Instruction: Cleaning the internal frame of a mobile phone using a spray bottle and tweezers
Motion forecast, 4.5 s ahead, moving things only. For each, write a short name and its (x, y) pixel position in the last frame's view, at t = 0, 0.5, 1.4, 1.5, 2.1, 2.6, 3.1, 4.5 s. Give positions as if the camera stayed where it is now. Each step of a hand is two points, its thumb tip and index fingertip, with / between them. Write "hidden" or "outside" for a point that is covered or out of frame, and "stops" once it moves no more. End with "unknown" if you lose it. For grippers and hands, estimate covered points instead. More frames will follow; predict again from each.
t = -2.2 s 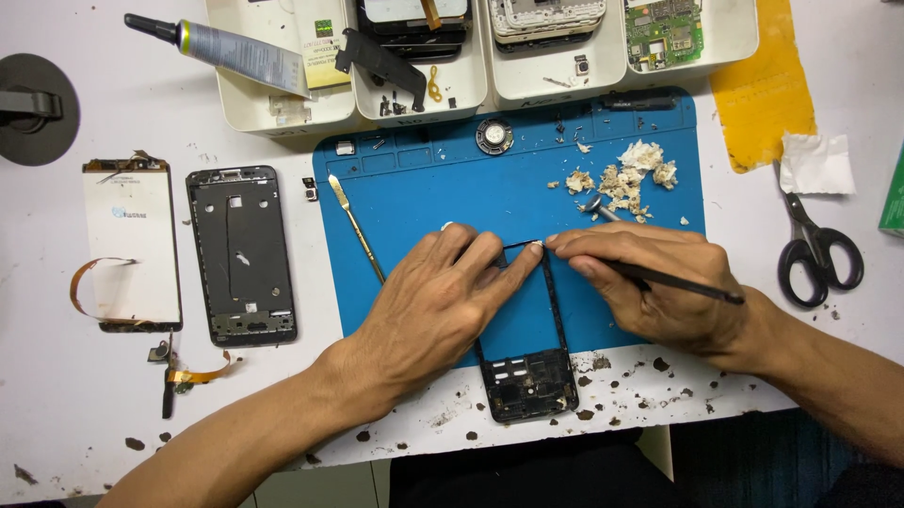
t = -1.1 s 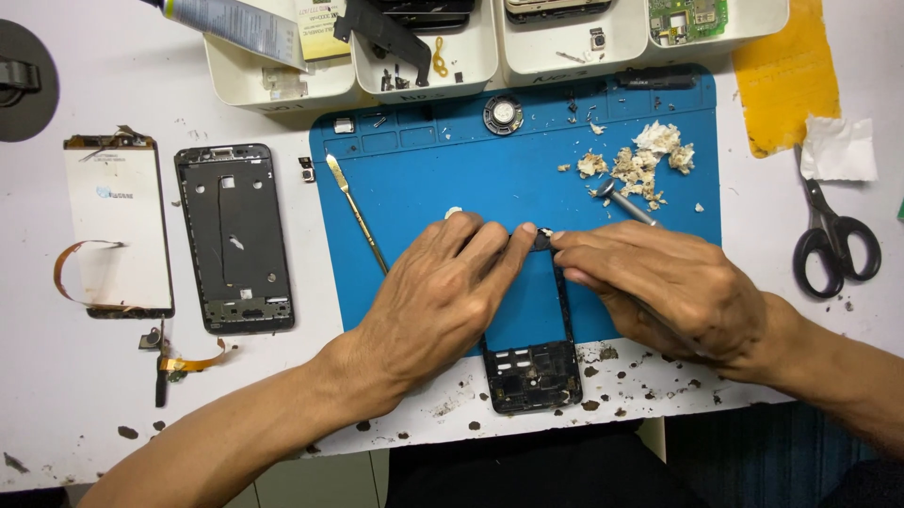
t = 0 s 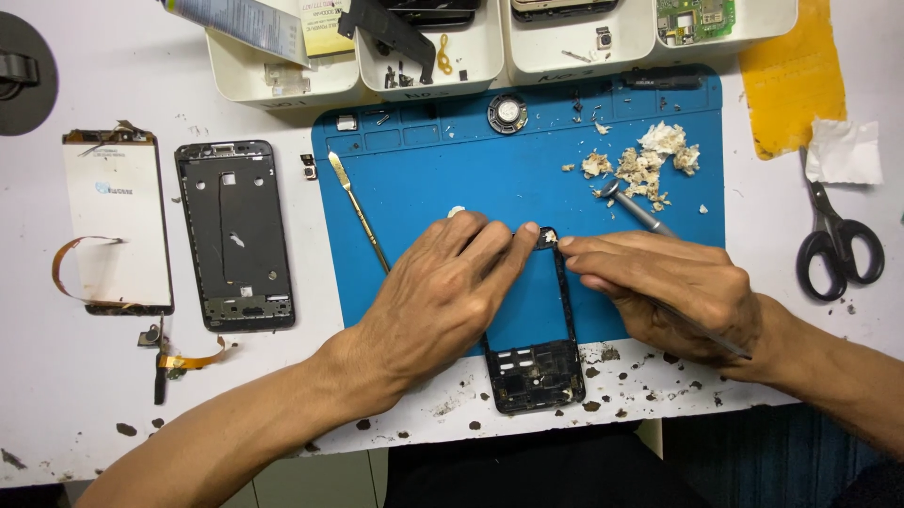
black tweezers: (664, 306) (664, 308) (716, 242) (710, 239) (699, 257) (687, 267) (605, 339) (667, 243)
small white tissue wad: (549, 237) (547, 242) (570, 228) (570, 228) (566, 236) (559, 238) stops
right hand: (582, 281)/(570, 260) (582, 280)/(568, 258) (620, 238)/(604, 226) (622, 236)/(606, 224) (609, 255)/(594, 225) (599, 263)/(585, 231) (556, 289)/(554, 261) (588, 251)/(571, 235)

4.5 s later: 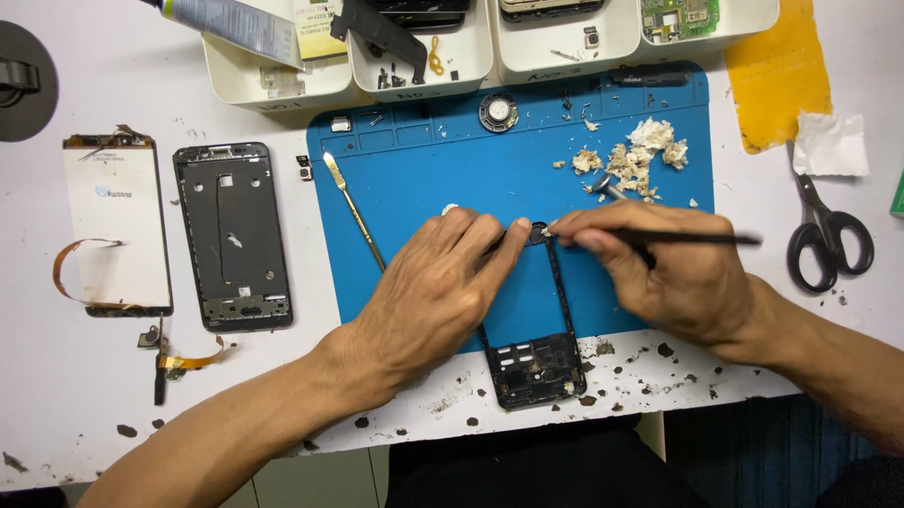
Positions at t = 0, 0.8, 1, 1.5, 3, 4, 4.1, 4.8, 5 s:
black tweezers: (657, 236) (680, 208) (670, 220) (662, 234) (661, 241) (666, 251) (673, 252) (670, 261) (690, 261)
left hand: (497, 249)/(522, 217) (495, 250)/(523, 218) (497, 250)/(522, 218) (500, 251)/(523, 219) (498, 251)/(522, 220) (500, 245)/(537, 233) stops
right hand: (580, 245)/(563, 230) (602, 221)/(579, 215) (595, 230)/(575, 220) (581, 251)/(570, 225) (580, 246)/(572, 223) (587, 258)/(579, 227) (594, 257)/(583, 225) (593, 261)/(583, 227) (602, 261)/(587, 229)

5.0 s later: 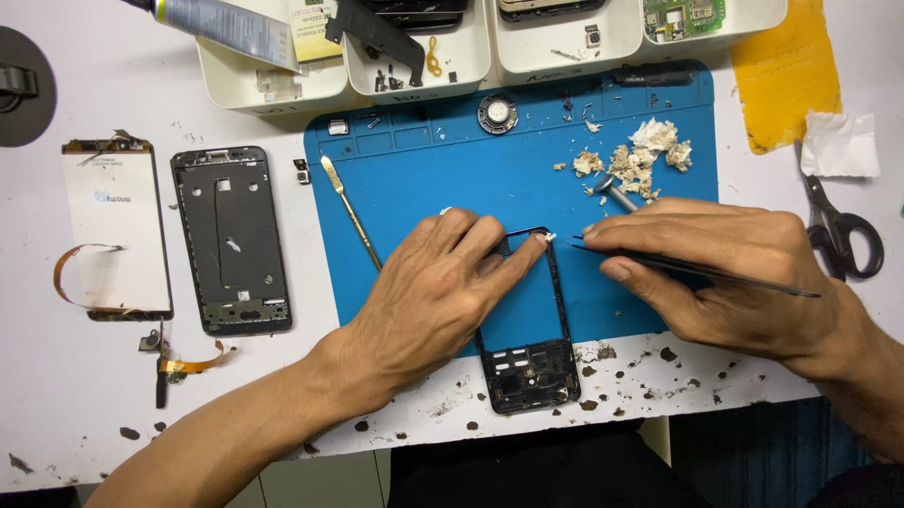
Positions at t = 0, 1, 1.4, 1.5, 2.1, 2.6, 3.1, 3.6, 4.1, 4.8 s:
black tweezers: (692, 268) (646, 316) (642, 324) (635, 307) (646, 308) (654, 270) (647, 276) (646, 267) (643, 293) (639, 294)
small white tissue wad: (549, 237) (545, 234) (547, 243) (553, 218) (546, 233) stops
left hand: (507, 254)/(536, 234) (498, 252)/(522, 225) stops
right hand: (602, 267)/(587, 235) (586, 294)/(566, 259) (575, 292)/(561, 259) (577, 283)/(566, 250) (584, 287)/(567, 251) (579, 259)/(568, 239) (577, 260)/(566, 242) (572, 258)/(562, 239) (579, 275)/(565, 246) (577, 280)/(562, 251)

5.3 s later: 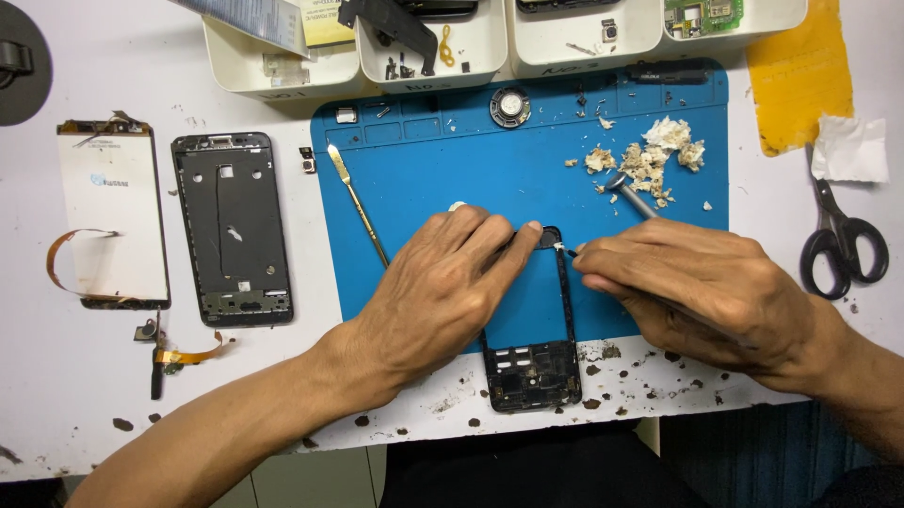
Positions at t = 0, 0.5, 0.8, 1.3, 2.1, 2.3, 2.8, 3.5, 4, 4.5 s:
black tweezers: (658, 301) (668, 300) (671, 298) (676, 293) (673, 275) (667, 269) (668, 251) (667, 237) (658, 249) (663, 255)
small white tissue wad: (559, 247) (561, 250) (559, 251) (561, 250) (556, 230) (552, 228) (549, 228) (541, 229) (537, 232) (545, 230)
left hand: (511, 247)/(532, 223) (508, 250)/(532, 222) (508, 249)/(531, 222) (509, 249)/(533, 223) (510, 250)/(532, 223) (511, 249)/(532, 223) (507, 249)/(533, 224) (487, 244)/(532, 202) stops
right hand: (594, 284)/(581, 257) (602, 286)/(585, 258) (601, 284)/(584, 260) (601, 281)/(586, 255) (595, 266)/(584, 245) (590, 260)/(581, 240) (587, 254)/(580, 230) (579, 251)/(571, 227) (573, 255)/(567, 230) (586, 253)/(578, 230)

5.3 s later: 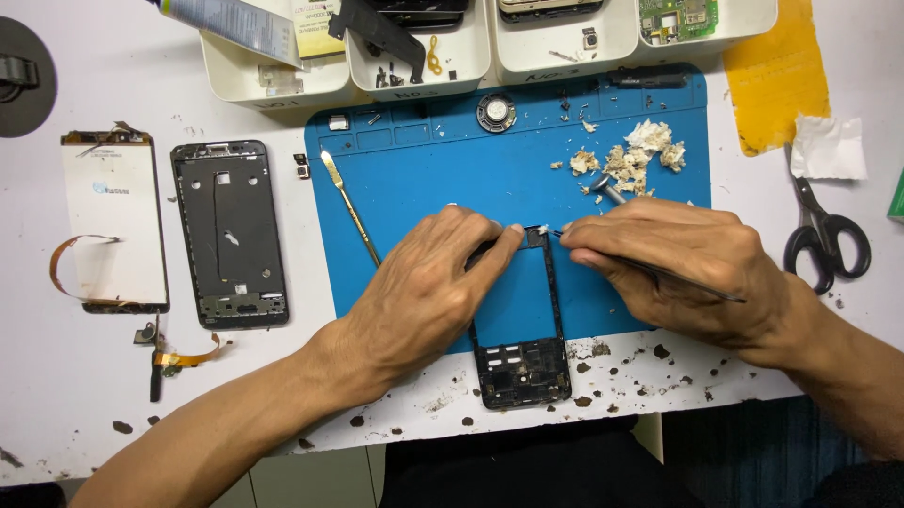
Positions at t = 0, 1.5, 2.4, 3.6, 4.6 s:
black tweezers: (650, 268) (655, 280) (659, 207) (651, 287) (657, 263)
small white tissue wad: (542, 229) (548, 266) (549, 251) stops
left hand: (493, 252)/(515, 228) (495, 249)/(517, 228) (494, 251)/(541, 244) (504, 256)/(523, 236) (504, 254)/(525, 236)
right hand: (575, 261)/(566, 241) (580, 283)/(570, 258) (590, 233)/(582, 218) (585, 294)/(565, 265) (588, 273)/(575, 250)

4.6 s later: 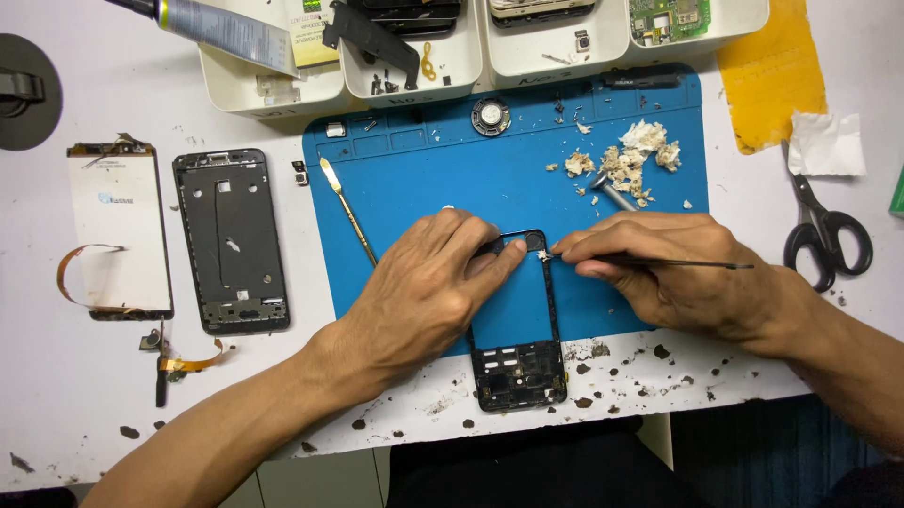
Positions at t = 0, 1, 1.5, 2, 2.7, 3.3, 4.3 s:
black tweezers: (651, 262) (650, 256) (649, 254) (634, 304) (646, 277) (643, 268) (644, 256)
small white tissue wad: (544, 255) (543, 254) (543, 258) (534, 237) stops
right hand: (582, 273)/(570, 251) (578, 269)/(568, 248) (579, 271)/(569, 250) (578, 290)/(552, 257) (575, 276)/(552, 246) (571, 267)/(555, 242) (567, 262)/(555, 238)

